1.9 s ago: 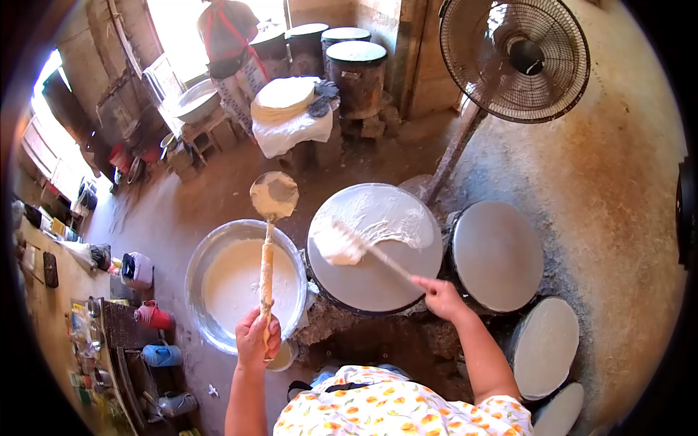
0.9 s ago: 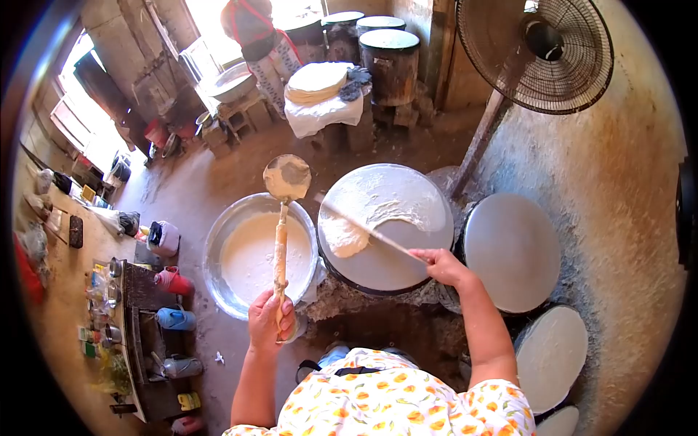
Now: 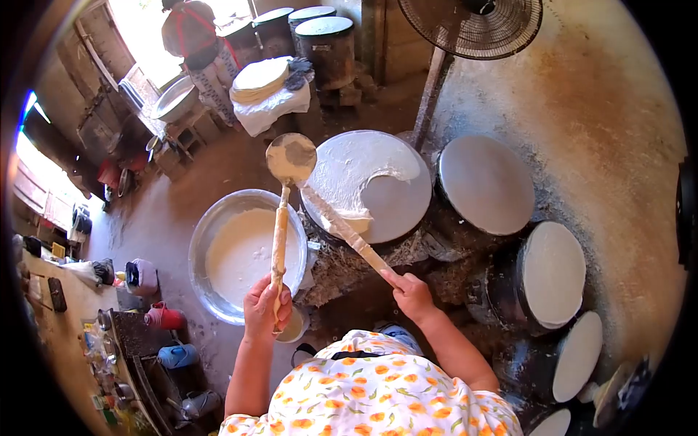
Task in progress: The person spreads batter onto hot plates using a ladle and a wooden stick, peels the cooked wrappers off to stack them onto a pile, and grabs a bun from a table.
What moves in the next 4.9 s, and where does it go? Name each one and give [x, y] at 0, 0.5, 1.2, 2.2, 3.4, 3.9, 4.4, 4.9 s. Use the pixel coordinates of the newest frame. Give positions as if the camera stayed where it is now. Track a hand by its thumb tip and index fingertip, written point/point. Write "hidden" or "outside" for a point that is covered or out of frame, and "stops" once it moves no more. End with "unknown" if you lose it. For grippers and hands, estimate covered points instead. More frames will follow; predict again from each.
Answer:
metal ladle with wooden handle: [282, 216] [258, 236] [286, 218] [279, 223] [324, 206] [319, 237] [263, 254] [222, 270]
flat wooden spreading stick: [349, 233] [344, 250] [393, 266] [428, 180] [403, 223] [377, 229] [385, 242] [374, 259]
left hand: [274, 284]/[284, 272] [251, 301]/[261, 293] [273, 284]/[284, 275] [277, 297]/[284, 285] [315, 247]/[318, 253] [298, 287]/[313, 282] [248, 325]/[266, 311] [219, 324]/[232, 314]
right hand: [397, 288]/[386, 272] [381, 307]/[366, 292] [428, 325]/[418, 310] [454, 237]/[447, 217] [448, 272]/[435, 251] [410, 294]/[399, 266] [418, 305]/[408, 280] [402, 298]/[391, 276]

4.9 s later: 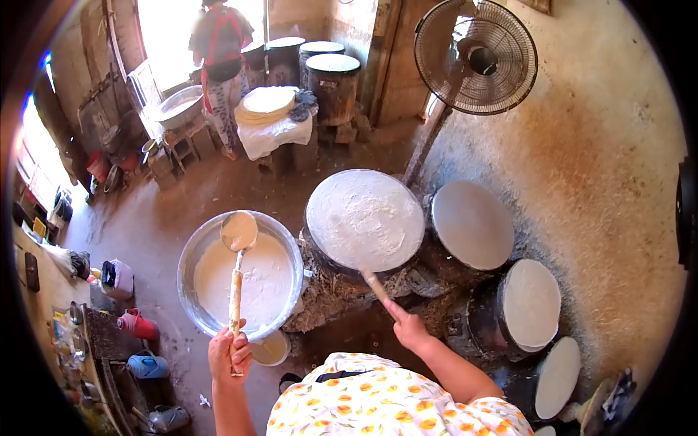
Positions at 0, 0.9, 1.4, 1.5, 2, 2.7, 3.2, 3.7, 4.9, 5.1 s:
metal ladle with wooden handle: [237, 278] [247, 307] [235, 284] [230, 284] [141, 258] [161, 308] [195, 304] [317, 228] [506, 188] [514, 165]
flat wooden spreading stick: [373, 283] [416, 300] [451, 282] [443, 268] [347, 244] [356, 264] [322, 273] [377, 237] [512, 248] [509, 249]
left hand: [228, 331]/[241, 323] [238, 306]/[237, 310] [223, 298]/[228, 299] [217, 303]/[228, 302] [143, 338]/[150, 317] [167, 364]/[173, 355] [194, 351]/[203, 346] [305, 286]/[304, 294] [477, 198]/[483, 189] [487, 187]/[497, 174]
right hand: [396, 319]/[388, 298] [418, 369]/[423, 345] [450, 343]/[456, 320] [449, 329]/[452, 306] [392, 295]/[377, 277] [401, 323]/[391, 303] [380, 333]/[369, 311] [422, 307]/[414, 287] [500, 313]/[509, 294] [495, 317]/[502, 299]

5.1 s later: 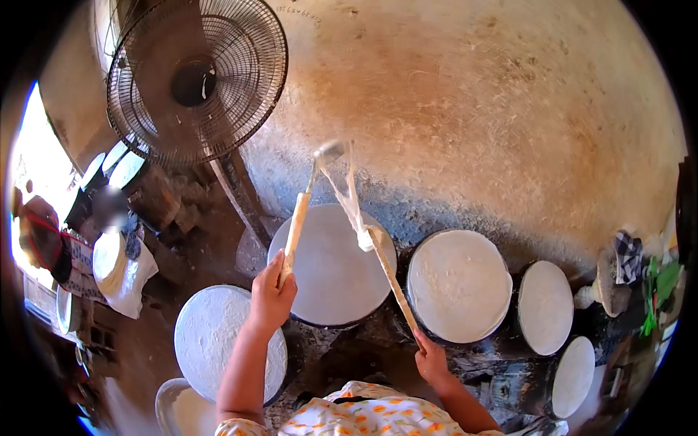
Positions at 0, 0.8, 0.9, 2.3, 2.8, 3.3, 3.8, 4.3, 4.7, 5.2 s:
metal ladle with wooden handle: [301, 207] [276, 263] [271, 263] [240, 277] [244, 284] [248, 291] [253, 305] [271, 311] [268, 316] [238, 358]
flat wooden spreading stick: [387, 267] [389, 265] [385, 265] [331, 244] [326, 261] [323, 276] [337, 291] [355, 285] [366, 315] [364, 332]
left hand: [283, 274]/[281, 249] [269, 322]/[273, 327] [266, 324]/[270, 330] [245, 344]/[252, 333] unknown
right hand: [421, 352]/[416, 331] [402, 323]/[400, 301] [395, 320]/[392, 298] [366, 287]/[355, 268] [377, 294]/[361, 278] [386, 293]/[364, 283] [414, 296]/[388, 291] [409, 296]/[390, 287] [428, 340]/[413, 330] [406, 374]/[390, 363]

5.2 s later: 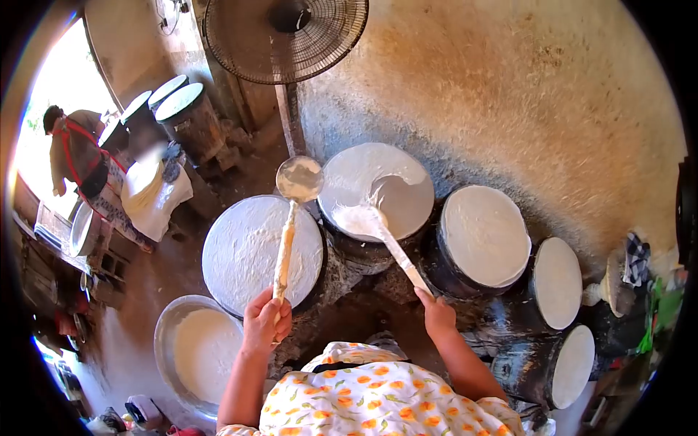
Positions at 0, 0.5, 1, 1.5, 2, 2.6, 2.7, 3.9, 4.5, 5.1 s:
metal ladle with wooden handle: [288, 231] [287, 240] [325, 217] [339, 205] [313, 209] [341, 211] [351, 212] [367, 201] [340, 221] [176, 237]
flat wooden spreading stick: [398, 253] [389, 253] [387, 257] [406, 235] [426, 184] [407, 205] [391, 204] [414, 219] [403, 182] [386, 249]
left hand: [279, 300]/[287, 290] [277, 304]/[285, 295] [302, 285]/[310, 277] [316, 272]/[324, 263] [301, 284]/[307, 273] [318, 282]/[325, 279] [324, 279]/[330, 281] [345, 249]/[348, 254] [310, 277]/[326, 271] [188, 311]/[198, 286]
right hand: [430, 305]/[417, 289] [414, 308]/[404, 290] [416, 314]/[407, 296] [431, 288]/[424, 271] [437, 237]/[436, 218] [418, 259]/[416, 237] [420, 261]/[415, 239] [431, 272]/[428, 249] [429, 247]/[425, 222] [427, 299]/[413, 278]

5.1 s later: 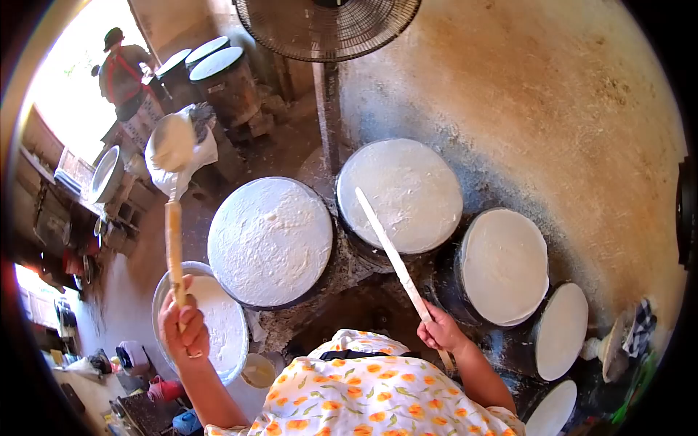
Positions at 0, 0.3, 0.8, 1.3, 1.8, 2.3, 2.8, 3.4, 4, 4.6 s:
metal ladle with wooden handle: [173, 223] [150, 301] [223, 355] [236, 343] stops
flat wooden spreading stick: [397, 264] [338, 254] [288, 244] [304, 289] [509, 347] [521, 369] [515, 399] [529, 399] [533, 395] outside
thin round white cooked wrapper: [504, 267] [504, 267] [504, 267] [504, 267] [504, 267] [511, 271] [506, 267] [547, 277] [529, 392] hidden
left hand: [173, 304]/[187, 279] [163, 338]/[168, 327] [225, 365]/[226, 367] [248, 346]/[249, 348] [356, 341]/[358, 341] [506, 326]/[517, 310] [509, 314]/[510, 310] [545, 288]/[546, 292] [553, 362]/[552, 365] outside
right hand: [425, 326]/[418, 300] [374, 304]/[361, 276] [338, 283]/[313, 266] [359, 354]/[344, 329] [488, 388]/[499, 371] [485, 417]/[502, 401] [472, 432]/[494, 421] [498, 427]/[513, 417] [494, 428]/[509, 419] outside

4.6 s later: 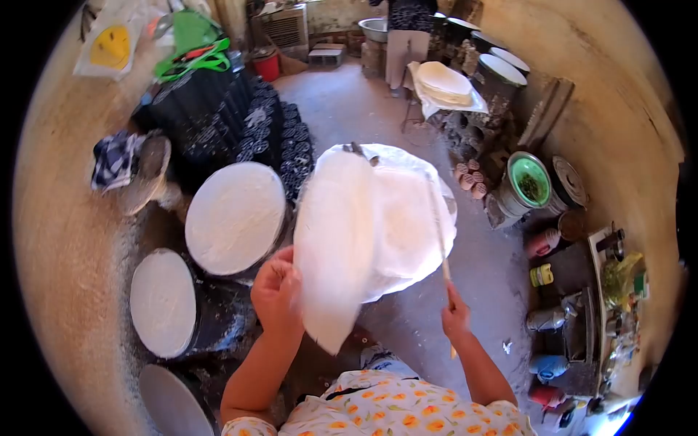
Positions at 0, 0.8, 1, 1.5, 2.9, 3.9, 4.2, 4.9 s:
flat wooden spreading stick: [442, 245] [336, 226] [272, 272] outside outside outside outside outside
thin round white cooked wrapper: [335, 249] [377, 217] stops
left hand: [301, 271]/[300, 276] [293, 342]/[293, 340] [300, 419]/[296, 416] outside outside outside outside unknown
right hand: [446, 310]/[446, 286] [389, 272]/[373, 255] [328, 289]/[305, 280] [287, 412]/[268, 420] outside outside outside outside

